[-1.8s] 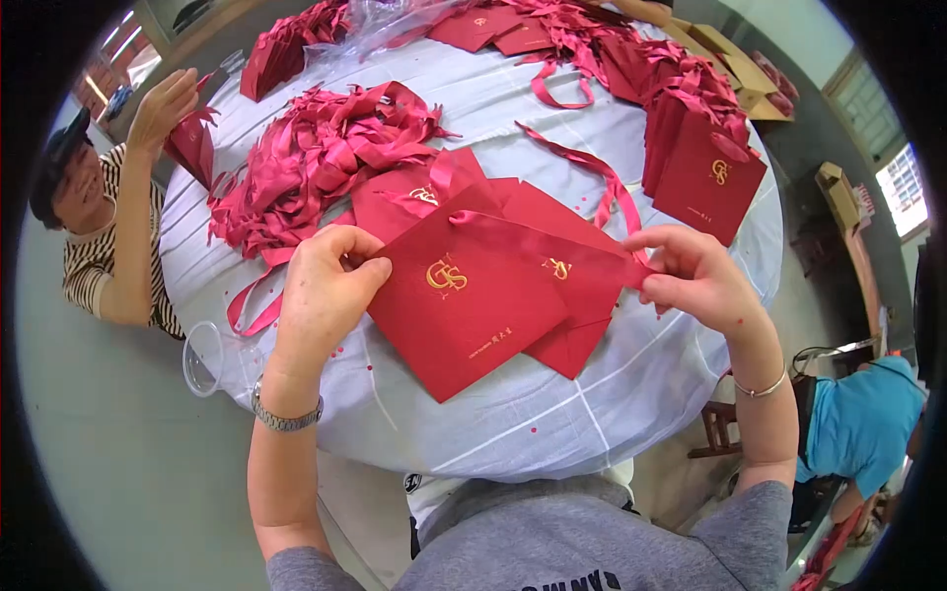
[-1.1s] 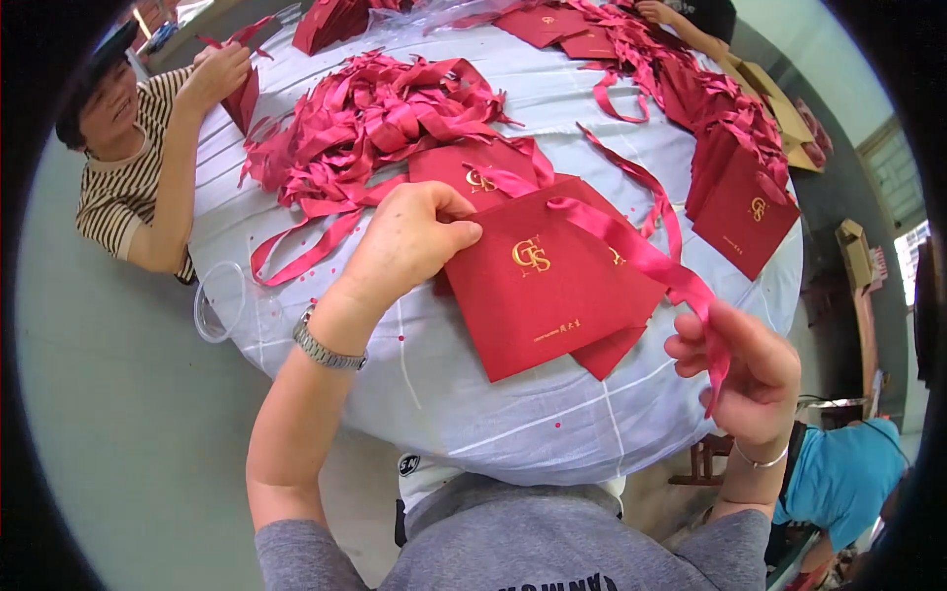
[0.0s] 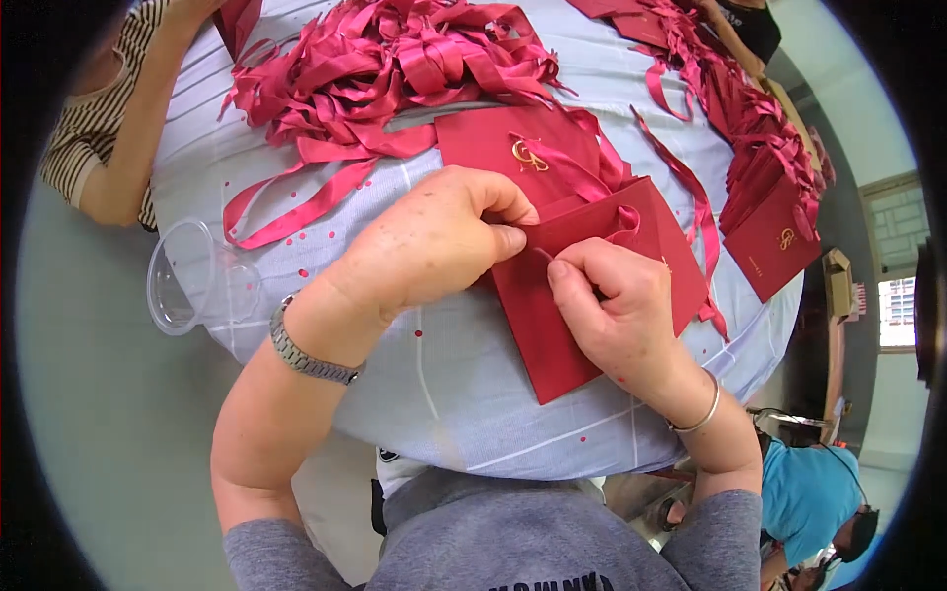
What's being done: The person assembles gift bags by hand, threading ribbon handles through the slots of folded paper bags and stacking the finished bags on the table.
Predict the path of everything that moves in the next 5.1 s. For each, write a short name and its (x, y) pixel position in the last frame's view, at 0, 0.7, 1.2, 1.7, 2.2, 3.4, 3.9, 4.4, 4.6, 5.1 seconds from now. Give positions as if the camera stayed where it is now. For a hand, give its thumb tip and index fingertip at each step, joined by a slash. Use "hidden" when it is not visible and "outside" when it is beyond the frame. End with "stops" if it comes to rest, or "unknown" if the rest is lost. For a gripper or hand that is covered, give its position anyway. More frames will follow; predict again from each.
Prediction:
red paper gift bag with gold logo: (587, 293) (583, 293) (587, 292) (604, 283) (608, 248) (568, 269) (549, 271) (550, 268) (555, 268) (620, 272)
pink satin ribbon: (624, 223) (619, 220) (622, 213) (630, 205) (601, 207) (540, 217) (529, 219) (520, 212) (549, 213) (641, 226)
left hand: (516, 245)/(520, 231) (515, 243)/(513, 227) (515, 250)/(520, 230) (522, 226)/(521, 212) (511, 238)/(514, 238) (377, 107)/(373, 93) (503, 134)/(507, 129) (491, 127)/(494, 120) (486, 139)/(460, 130) (561, 260)/(563, 220)
right hand: (557, 268)/(562, 278) (564, 262)/(566, 271) (559, 250)/(565, 260) (552, 246)/(571, 254) (548, 277)/(562, 267) (625, 297)/(631, 246) (620, 304)/(631, 252) (620, 302)/(631, 253) (620, 300)/(634, 253) (733, 252)/(750, 200)

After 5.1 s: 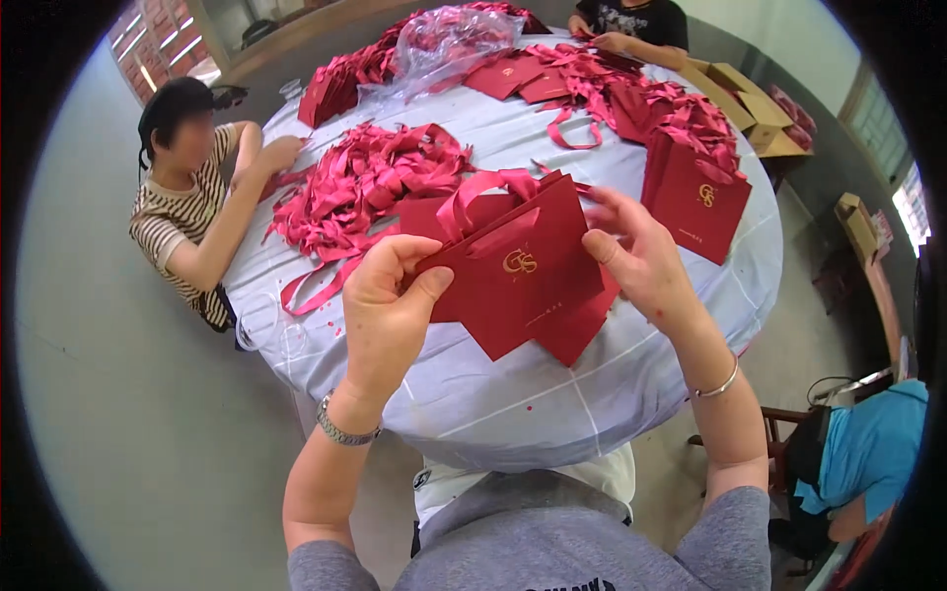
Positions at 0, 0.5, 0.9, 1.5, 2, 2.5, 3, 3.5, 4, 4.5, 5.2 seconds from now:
red paper gift bag with gold logo: (518, 275) (532, 296) (707, 188) (696, 221) stops
pink satin ribbon: (500, 236) (531, 243) (734, 149) hidden hidden hidden hidden hidden hidden hidden hidden
red paper gift bag with folded base: (574, 322) (574, 322) (574, 322) (559, 291) (518, 287) (492, 317) (467, 300) (453, 280) (458, 292) (474, 311) (480, 318)
pink satin ribbon: (609, 209) (609, 209) (609, 209) (609, 209) (609, 246) (613, 244) (604, 248) (593, 253) (577, 243) (573, 239) (567, 240)
left hand: (446, 271)/(437, 248) (491, 232)/(472, 204) (510, 306)/(518, 255) (491, 280)/(502, 238) (460, 288)/(447, 260) (444, 322)/(428, 301) (451, 277)/(448, 242) (427, 262)/(421, 252) (467, 253)/(457, 236) (474, 278)/(486, 267) (476, 284)/(478, 271)
right hand: (592, 224)/(608, 180) (613, 274)/(610, 243) (761, 204)/(765, 191) (596, 185)/(595, 167) (560, 153)/(561, 151) (552, 256)/(554, 250) (499, 232)/(494, 220) (511, 283)/(507, 271) (494, 322)/(490, 303) (511, 268)/(505, 261) (507, 278)/(507, 271)

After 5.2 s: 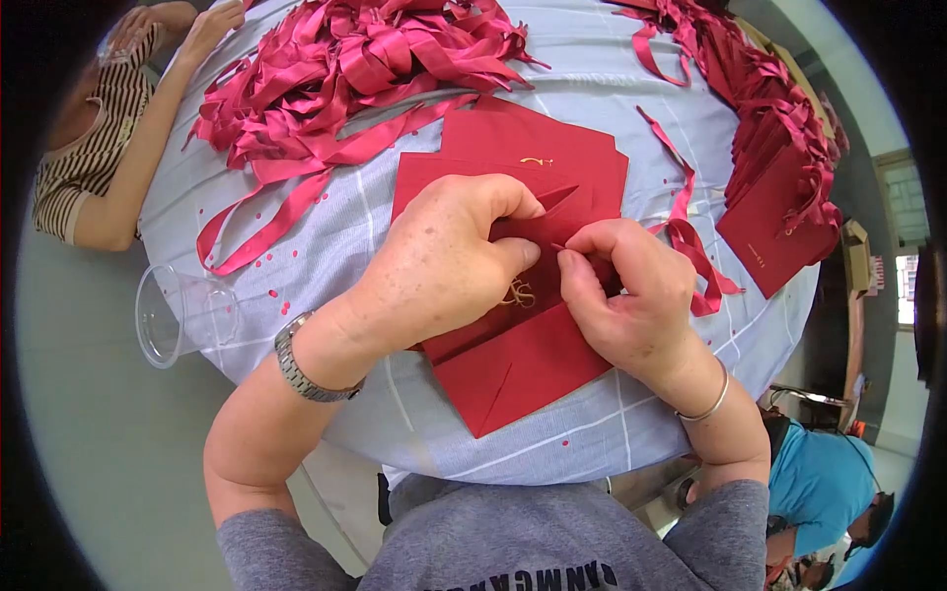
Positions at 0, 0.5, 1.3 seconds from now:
red paper gift bag with folded base: (518, 313) (518, 315) (533, 330)
pink satin ribbon: (682, 236) (687, 242) (709, 272)
left hand: (514, 249)/(519, 227) (519, 254)/(525, 221) (534, 255)/(554, 222)
right hand: (569, 257)/(578, 251) (568, 234)/(576, 228) (569, 252)/(579, 217)

